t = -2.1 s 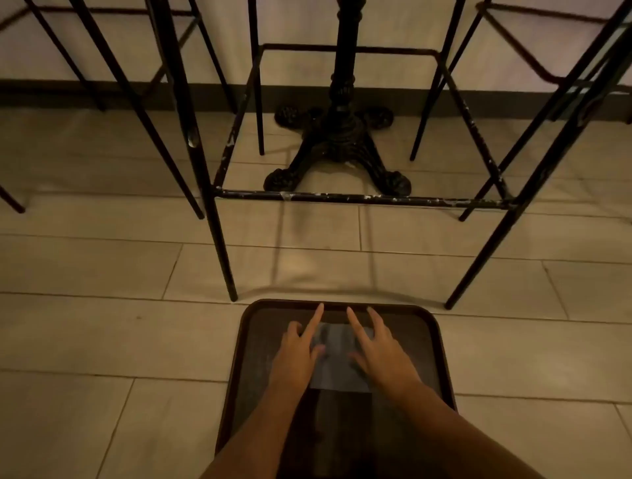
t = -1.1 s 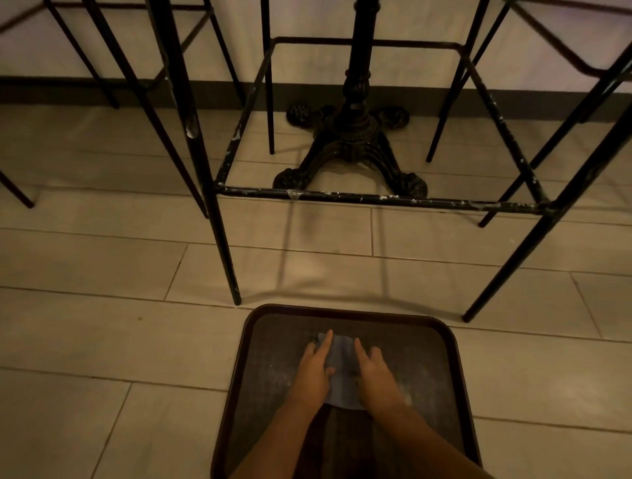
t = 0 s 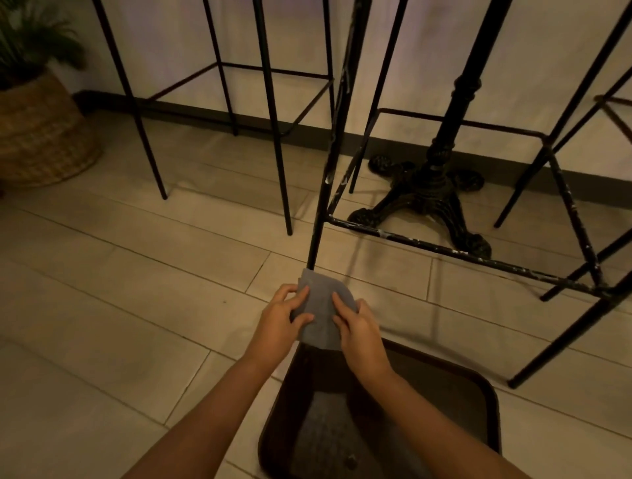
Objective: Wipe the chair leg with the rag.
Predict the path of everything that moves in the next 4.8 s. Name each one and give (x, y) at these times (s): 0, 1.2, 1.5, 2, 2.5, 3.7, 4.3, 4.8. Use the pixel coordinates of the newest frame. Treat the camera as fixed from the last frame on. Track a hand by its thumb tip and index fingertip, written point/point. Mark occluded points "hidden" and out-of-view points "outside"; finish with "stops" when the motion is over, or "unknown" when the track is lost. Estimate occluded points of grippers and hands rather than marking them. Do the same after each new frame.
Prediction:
gray rag: (323, 311) (261, 146) (292, 130) (330, 132) (349, 143) (351, 155) (349, 160) (348, 163)
left hand: (311, 311)/(308, 279) (265, 146)/(273, 128) (296, 132)/(306, 117) (332, 131)/(343, 118) (352, 147)/(365, 136) (352, 162)/(368, 151) (350, 167)/(365, 158) (349, 169)/(366, 157)
right hand: (340, 311)/(341, 301) (283, 162)/(290, 137) (304, 131)/(309, 137) (342, 152)/(362, 134) (354, 160)/(373, 147) (300, 124)/(343, 128) (320, 147)/(359, 131) (326, 149)/(363, 128)

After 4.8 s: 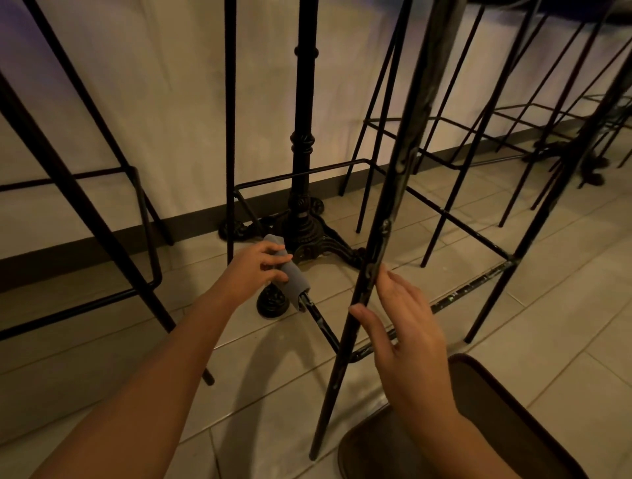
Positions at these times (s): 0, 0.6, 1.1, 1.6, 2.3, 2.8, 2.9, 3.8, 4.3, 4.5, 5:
gray rag: (290, 275) (295, 287) (305, 304) (306, 299) (308, 305) (310, 305) (307, 301) (316, 317) (316, 313) (317, 318) (330, 317)
left hand: (286, 277)/(290, 253) (290, 283)/(296, 266) (300, 300)/(310, 285) (298, 296)/(306, 280) (301, 300)/(311, 287) (312, 307)/(321, 297) (310, 299)/(316, 291) (335, 333)/(341, 318) (327, 330)/(334, 316) (328, 347)/(340, 324) (329, 346)/(338, 336)
right hand: (356, 305)/(378, 256) (356, 303)/(366, 264) (358, 303)/(370, 259) stops

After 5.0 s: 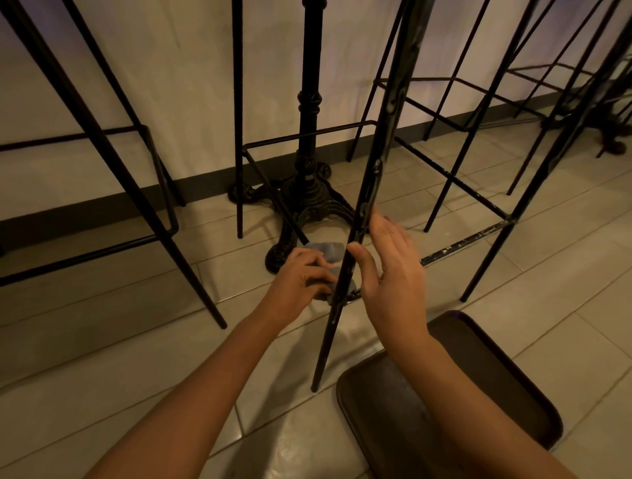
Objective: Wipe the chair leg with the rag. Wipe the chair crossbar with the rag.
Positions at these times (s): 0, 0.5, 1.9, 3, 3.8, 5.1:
gray rag: (331, 263) (329, 269) (359, 250) outside outside outside
left hand: (329, 287)/(337, 278) (327, 283)/(335, 277) (353, 242)/(347, 223) outside (437, 4)/outside (381, 222)/(357, 196)
right hand: (355, 242)/(370, 206) (355, 243)/(364, 203) (365, 243)/(361, 208) outside outside outside

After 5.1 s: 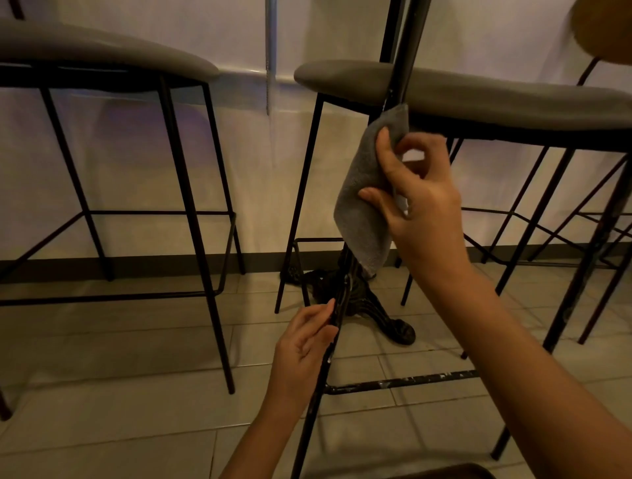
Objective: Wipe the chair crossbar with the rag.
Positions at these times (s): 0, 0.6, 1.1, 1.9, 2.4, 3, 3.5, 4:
gray rag: (365, 191) (362, 193) (361, 194) (351, 234) (366, 146) (358, 176) (351, 213) (336, 281)
left hand: (339, 322)/(336, 298) (330, 330)/(334, 302) (329, 328)/(336, 302) (330, 329)/(335, 306) (331, 329)/(334, 302) (330, 331)/(334, 304) (330, 327)/(335, 305) (324, 328)/(332, 315)
right hand: (365, 188)/(382, 130) (367, 187)/(382, 131) (367, 188)/(383, 133) (359, 228)/(368, 178) (378, 125)/(398, 70) (362, 163)/(374, 120) (356, 206)/(371, 156) (341, 275)/(349, 235)

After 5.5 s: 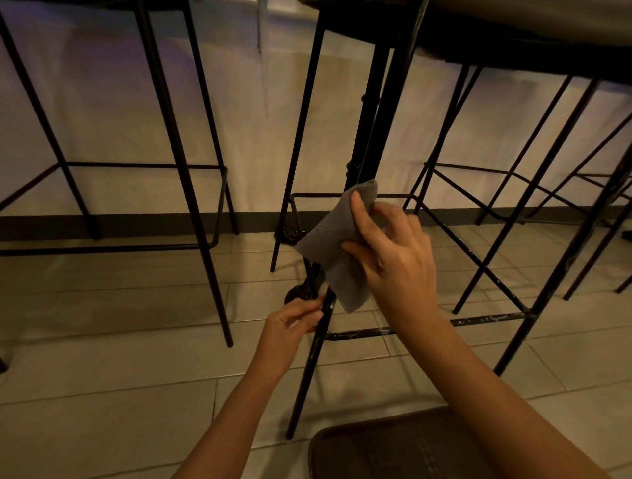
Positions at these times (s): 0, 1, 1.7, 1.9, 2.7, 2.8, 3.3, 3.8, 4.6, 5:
gray rag: (339, 245) (340, 276) (358, 261) (359, 264) (352, 292) (350, 302) (349, 301) (348, 306) (342, 328) (333, 347)
left hand: (320, 314)/(326, 297) (331, 275)/(324, 244) (352, 255)/(334, 224) (351, 259)/(331, 229) (339, 289)/(328, 264) (336, 295)/(327, 271) (336, 298)/(325, 275) (334, 301)/(322, 277) (328, 322)/(318, 296) (320, 338)/(313, 316)
right hand: (347, 238)/(356, 191) (344, 254)/(339, 223) (367, 183)/(385, 125) (366, 184)/(386, 125) (358, 189)/(386, 125) (353, 198)/(385, 130) (353, 201)/(383, 141) (352, 201)/(382, 144) (352, 201)/(381, 149) (352, 199)/(379, 148)

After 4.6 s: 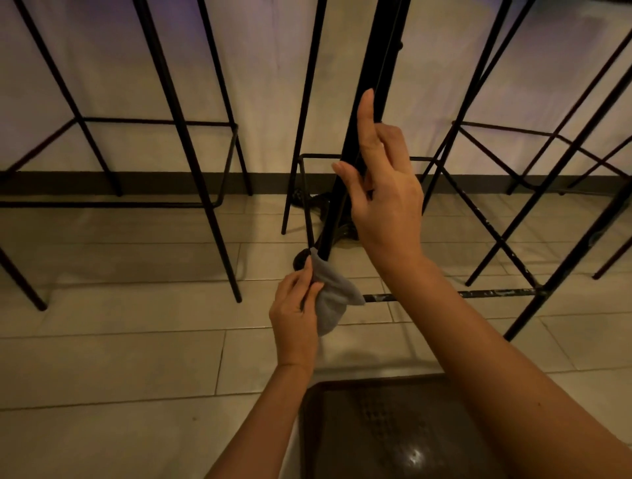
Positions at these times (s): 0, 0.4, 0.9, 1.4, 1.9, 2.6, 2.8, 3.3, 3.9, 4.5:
gray rag: (332, 291) (324, 309) (324, 312) (326, 311) (323, 316) (319, 327) (313, 341) (310, 349) stops
left hand: (318, 285)/(310, 259) (311, 300)/(306, 278) (309, 304)/(303, 282) (310, 302)/(304, 280) (309, 308)/(301, 287) (302, 315)/(303, 301) (298, 329)/(301, 319) (295, 338)/(297, 325) stops
right hand: (339, 159)/(372, 100) (338, 157)/(371, 99) (335, 174)/(367, 116) (330, 196)/(358, 137) (326, 209)/(353, 153) (327, 211)/(353, 154) (326, 214)/(353, 155) (329, 214)/(352, 157) (323, 230)/(348, 176) (323, 230)/(345, 176)

